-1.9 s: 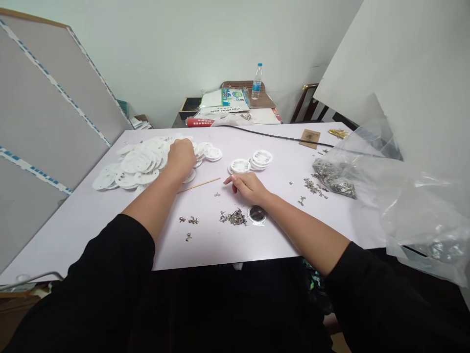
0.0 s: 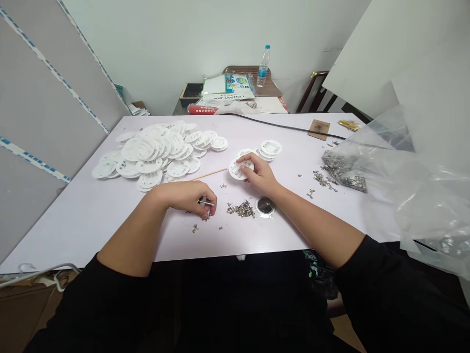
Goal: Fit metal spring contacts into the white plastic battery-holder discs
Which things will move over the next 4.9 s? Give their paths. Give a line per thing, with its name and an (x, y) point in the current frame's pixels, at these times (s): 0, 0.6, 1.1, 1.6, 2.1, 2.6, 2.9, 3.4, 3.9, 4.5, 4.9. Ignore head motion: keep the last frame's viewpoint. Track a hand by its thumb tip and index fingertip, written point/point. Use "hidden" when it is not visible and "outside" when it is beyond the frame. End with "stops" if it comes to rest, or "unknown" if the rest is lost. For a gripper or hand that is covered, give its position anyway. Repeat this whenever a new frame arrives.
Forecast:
white plastic battery-holder disc: (239, 169) (239, 169) (239, 170) (239, 170) (239, 171) (236, 176) (235, 176) (237, 173) (237, 172) (224, 180) (238, 166)
small yellow and black screwdriver: (204, 202) (205, 191) (208, 189) (209, 187) (207, 182) (211, 176) (212, 175) (212, 175) (212, 177) (200, 163) (202, 166)
small metal spring contact: (206, 216) (214, 202) (218, 196) (219, 192) (217, 188) (228, 175) (229, 173) (230, 173) (229, 173) (216, 157) (219, 161)
left hand: (208, 217)/(210, 216) (211, 202)/(209, 203) (210, 196)/(211, 198) (210, 193)/(209, 196) (214, 186)/(213, 187) (225, 176)/(221, 176) (228, 175)/(223, 174) (228, 173)/(225, 172) (228, 177)/(226, 176) (218, 157)/(215, 157) (220, 163)/(217, 158)
right hand: (240, 167)/(237, 164) (240, 168)/(237, 165) (240, 167)/(237, 165) (240, 168)/(237, 166) (239, 168)/(236, 166) (231, 175)/(230, 177) (231, 175)/(232, 177) (231, 173)/(231, 176) (230, 171)/(230, 176) (219, 189)/(216, 184) (231, 173)/(237, 162)

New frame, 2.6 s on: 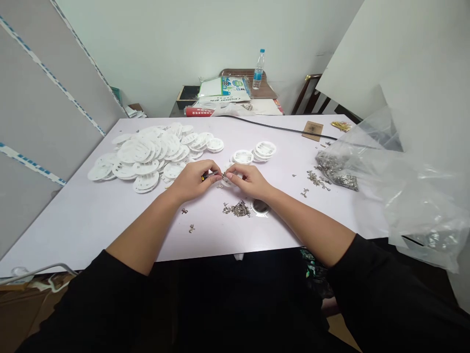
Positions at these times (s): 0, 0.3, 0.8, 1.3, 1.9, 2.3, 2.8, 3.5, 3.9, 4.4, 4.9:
white plastic battery-holder disc: (231, 176) (230, 176) (232, 174) (232, 173) (219, 181) (234, 167) (230, 172) (231, 175) stops
small yellow and black screwdriver: (206, 176) (207, 176) (208, 176) (208, 177) (195, 164) (198, 167) (201, 169) (206, 174) stops
small metal spring contact: (223, 176) (225, 173) (225, 174) (225, 174) (211, 158) (214, 162) (219, 165) (223, 171) stops
left hand: (221, 177)/(217, 177) (223, 175)/(219, 174) (223, 174)/(220, 173) (223, 178)/(222, 177) (213, 158)/(210, 158) (215, 164)/(212, 159) (219, 166)/(217, 163) (222, 173)/(220, 170) (224, 174)/(220, 172) stops
right hand: (226, 176)/(225, 178) (226, 175)/(227, 178) (226, 174)/(227, 177) (225, 172)/(226, 176) (215, 190)/(212, 185) (226, 173)/(232, 162) (228, 168)/(230, 172) (229, 175)/(228, 178) (231, 177)/(232, 181) stops

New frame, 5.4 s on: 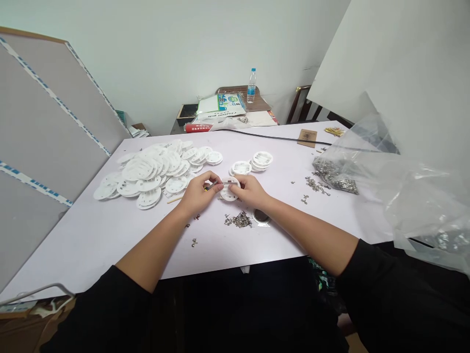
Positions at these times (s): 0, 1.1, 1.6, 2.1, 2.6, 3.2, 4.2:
small yellow and black screwdriver: (209, 186) (209, 188) (208, 186) (209, 186) (209, 186) (210, 190) (217, 199)
left hand: (223, 185)/(219, 185) (222, 184)/(218, 185) (224, 183)/(217, 188) (227, 186)/(221, 184) (228, 188)/(219, 187) (227, 191)/(222, 189) (223, 202)/(224, 205)
right hand: (230, 188)/(234, 193) (229, 179)/(235, 190) (229, 180)/(235, 192) (231, 178)/(233, 190) (222, 207)/(222, 172) (224, 205)/(225, 183) (232, 209)/(229, 195)

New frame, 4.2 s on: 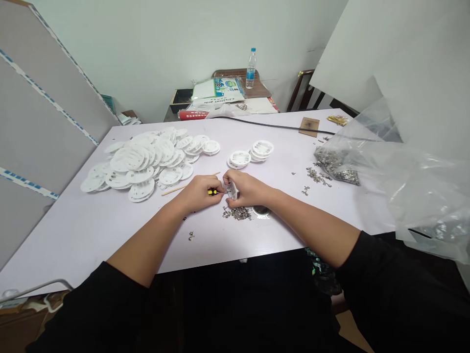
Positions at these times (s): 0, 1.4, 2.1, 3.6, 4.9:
white plastic battery-holder disc: (231, 189) (232, 190) (232, 191) (226, 172) (236, 169)
small yellow and black screwdriver: (214, 191) (218, 192) (221, 189) (203, 181) (213, 201)
left hand: (221, 194)/(223, 196) (220, 192)/(220, 196) (220, 190)/(222, 194) (220, 180)/(208, 180) (226, 211)/(229, 209)
right hand: (230, 201)/(227, 186) (230, 201)/(229, 186) (229, 202)/(230, 187) (235, 160)/(223, 172) (225, 177)/(232, 167)

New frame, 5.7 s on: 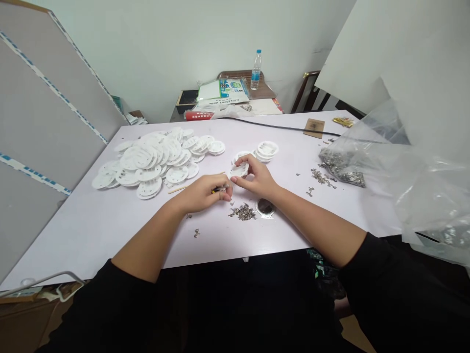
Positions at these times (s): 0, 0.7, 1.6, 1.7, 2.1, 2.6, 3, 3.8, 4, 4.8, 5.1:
white plastic battery-holder disc: (239, 171) (236, 180) (236, 184) (236, 184) (236, 189) (237, 189) (236, 185) (240, 190) (240, 190) (240, 189) (240, 180)
small yellow and black screwdriver: (218, 190) (212, 180) (211, 182) (212, 182) (212, 185) (213, 185) (213, 185) (220, 191) (218, 191) (227, 192) (212, 182)
small metal spring contact: (231, 202) (227, 180) (228, 184) (228, 184) (229, 188) hidden hidden hidden hidden hidden hidden
left hand: (229, 197)/(227, 199) (227, 182)/(227, 180) (228, 185)/(226, 186) (227, 186)/(226, 186) (226, 191)/(225, 191) (230, 190)/(226, 189) (230, 187)/(224, 177) (229, 195)/(230, 194) (227, 194)/(228, 194) (229, 193)/(231, 196) (225, 184)/(229, 181)
right hand: (231, 179)/(236, 167) (231, 193)/(230, 174) (231, 201)/(229, 179) (231, 200)/(230, 179) (232, 208)/(230, 184) (233, 209)/(232, 184) (232, 208)/(233, 183) (237, 202)/(239, 190) (236, 202)/(240, 190) (237, 201)/(240, 190) (236, 194)/(244, 181)

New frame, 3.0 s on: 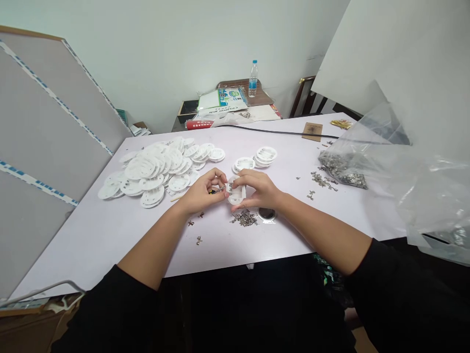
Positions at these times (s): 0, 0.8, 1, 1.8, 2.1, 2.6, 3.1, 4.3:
white plastic battery-holder disc: (236, 191) (240, 196) (240, 196) (241, 195) (240, 186) (238, 185) (234, 188) (244, 160)
small yellow and black screwdriver: (214, 191) (221, 198) (220, 197) (228, 198) (213, 189) (213, 192) (213, 195) (209, 184)
left hand: (231, 193)/(225, 184) (230, 201)/(231, 200) (228, 200)/(229, 200) (230, 199)/(233, 202) (225, 190)/(230, 187) (230, 196)/(227, 192) (228, 197)/(224, 193) (220, 181)/(219, 178)
right hand: (232, 214)/(233, 190) (238, 207)/(240, 195) (238, 207)/(240, 195) (238, 207)/(241, 196) (236, 200)/(244, 186) (235, 191)/(240, 185) (234, 184)/(236, 187) (233, 169)/(243, 152)

